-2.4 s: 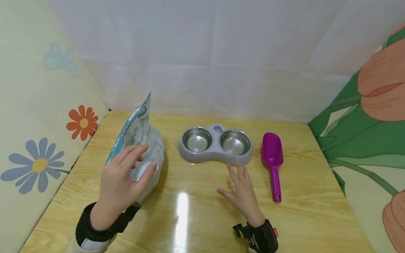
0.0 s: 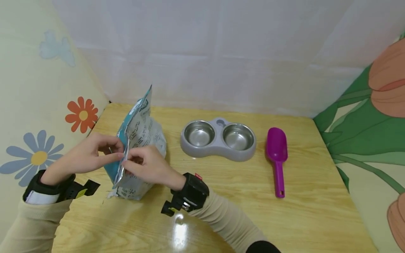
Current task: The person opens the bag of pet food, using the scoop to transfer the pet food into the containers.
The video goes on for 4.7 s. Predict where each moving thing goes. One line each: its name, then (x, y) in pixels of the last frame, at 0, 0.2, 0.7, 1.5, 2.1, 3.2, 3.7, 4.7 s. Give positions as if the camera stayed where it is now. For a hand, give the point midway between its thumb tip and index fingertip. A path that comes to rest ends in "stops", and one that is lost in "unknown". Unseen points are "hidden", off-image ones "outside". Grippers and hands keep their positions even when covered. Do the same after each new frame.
left hand: (130, 157) (130, 162) (128, 165) (116, 163) (136, 139) (113, 123) (123, 130) (131, 121)
right hand: (134, 167) (133, 167) (141, 166) (152, 163) (140, 147) (154, 135) (146, 136) (149, 128)

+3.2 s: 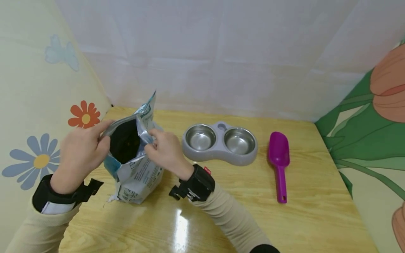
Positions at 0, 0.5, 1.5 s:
left hand: (116, 127) (125, 133) (133, 125)

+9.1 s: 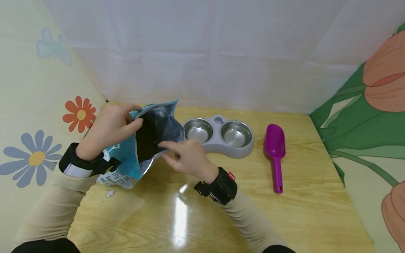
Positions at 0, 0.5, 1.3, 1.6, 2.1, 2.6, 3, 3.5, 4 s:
teal and silver pet food bag: (140, 146) (142, 147) (150, 148) (149, 148) (144, 148) (141, 146) stops
magenta plastic scoop: (275, 151) (275, 151) (275, 151) (275, 151) (275, 151) (275, 151) (275, 148) (277, 137) (264, 133)
left hand: (151, 115) (153, 114) (164, 122) (162, 122) (156, 121) (151, 119) stops
right hand: (170, 148) (177, 165) (182, 165) (212, 157) (279, 162) (283, 173) (288, 168) (292, 161) (285, 158)

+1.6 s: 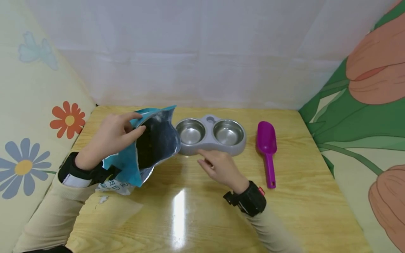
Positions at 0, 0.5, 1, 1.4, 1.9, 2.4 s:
teal and silver pet food bag: (140, 150) (135, 150) (132, 149) stops
magenta plastic scoop: (267, 148) (267, 148) (266, 148) (266, 145) (267, 134) (253, 130)
left hand: (152, 123) (146, 122) (141, 121) stops
right hand: (205, 156) (271, 158) (275, 169) (279, 164) (283, 156) (276, 154)

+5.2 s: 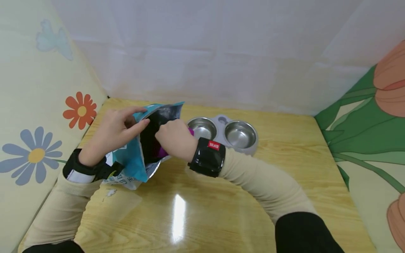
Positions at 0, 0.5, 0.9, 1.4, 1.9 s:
magenta plastic scoop: (163, 151) (157, 150) (151, 145) (150, 141) (154, 136)
right hand: (175, 138) (173, 142) (168, 141) (165, 143) (172, 141)

